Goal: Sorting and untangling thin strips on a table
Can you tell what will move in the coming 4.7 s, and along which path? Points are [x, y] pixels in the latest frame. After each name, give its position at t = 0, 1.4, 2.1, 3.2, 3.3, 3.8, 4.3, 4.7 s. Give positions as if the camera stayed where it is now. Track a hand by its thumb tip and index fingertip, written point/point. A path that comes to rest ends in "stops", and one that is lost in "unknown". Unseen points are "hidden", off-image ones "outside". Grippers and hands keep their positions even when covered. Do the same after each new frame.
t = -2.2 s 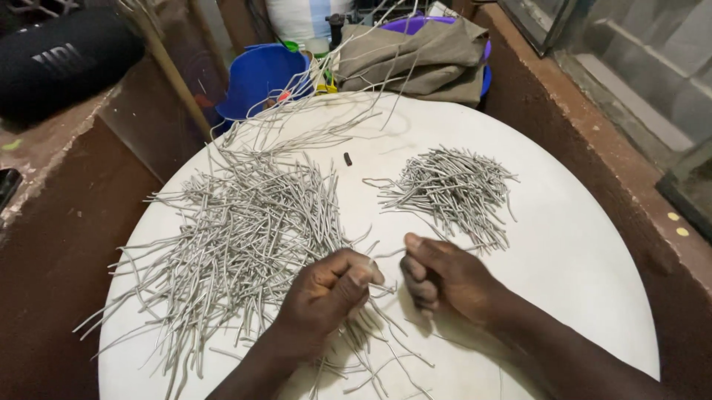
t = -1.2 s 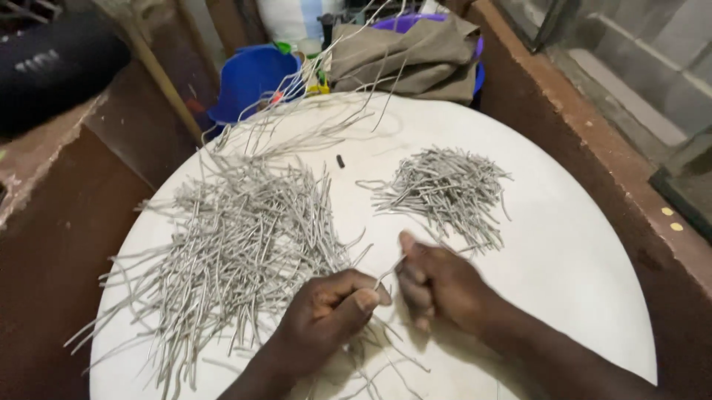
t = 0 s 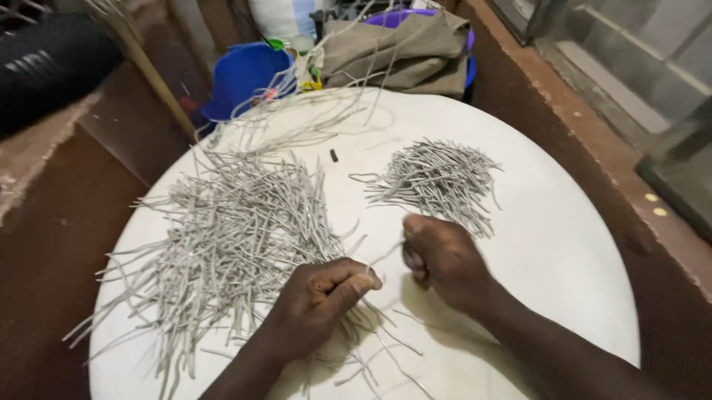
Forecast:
short grey wire strip: [386, 254] [366, 240] [349, 269] [377, 281] [380, 290] [425, 226] hidden hidden
short grey wire strip: hidden hidden hidden hidden hidden hidden [340, 272] [352, 256]
left hand: [368, 280]/[379, 288] [338, 251]/[343, 257] [334, 250]/[346, 251] [382, 305]/[384, 245] [385, 314]/[387, 254] [307, 251]/[322, 237] [322, 265]/[321, 267] [344, 261]/[341, 228]
right hand: [411, 221]/[421, 258] [388, 226]/[394, 280] [350, 289]/[360, 317] [384, 285]/[388, 284] [387, 285]/[389, 289] [421, 219]/[421, 208] [344, 285]/[340, 280] [367, 257]/[366, 268]

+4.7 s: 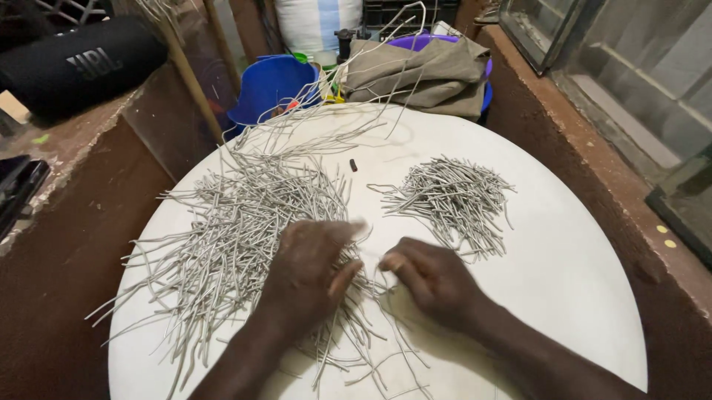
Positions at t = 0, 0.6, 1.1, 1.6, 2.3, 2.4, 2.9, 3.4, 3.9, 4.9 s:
short grey wire strip: [373, 259] [374, 248] [382, 252] [376, 248] [386, 262] [393, 265] [378, 264] [372, 254] [381, 262] [381, 260]
left hand: [365, 263]/[365, 231] [342, 253]/[346, 242] [357, 262]/[357, 258] [362, 256]/[361, 254] [365, 273]/[367, 272] [370, 285]/[368, 279] [360, 271]/[362, 270] [358, 257]/[356, 254] [352, 254]/[352, 229] [373, 264]/[362, 276]
right hand: [388, 261]/[385, 272] [416, 252]/[392, 251] [409, 243]/[409, 262] [395, 296]/[398, 285] [410, 252]/[412, 282] [415, 257]/[428, 272] [407, 263]/[412, 285] [391, 252]/[389, 285] [400, 266]/[385, 240] [401, 264]/[400, 276]

